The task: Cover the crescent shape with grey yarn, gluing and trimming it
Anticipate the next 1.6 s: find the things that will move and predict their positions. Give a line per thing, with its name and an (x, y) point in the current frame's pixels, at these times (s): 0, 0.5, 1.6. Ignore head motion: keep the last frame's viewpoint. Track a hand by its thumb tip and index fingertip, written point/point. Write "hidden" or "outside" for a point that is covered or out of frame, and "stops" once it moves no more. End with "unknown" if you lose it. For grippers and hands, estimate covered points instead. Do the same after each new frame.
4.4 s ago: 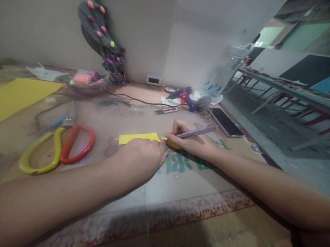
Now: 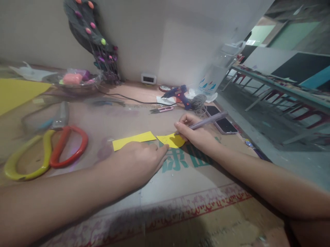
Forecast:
purple pen: (207, 121) (202, 125) (199, 125)
right hand: (174, 124)/(182, 128) (176, 132)/(184, 133) (174, 136)/(182, 136)

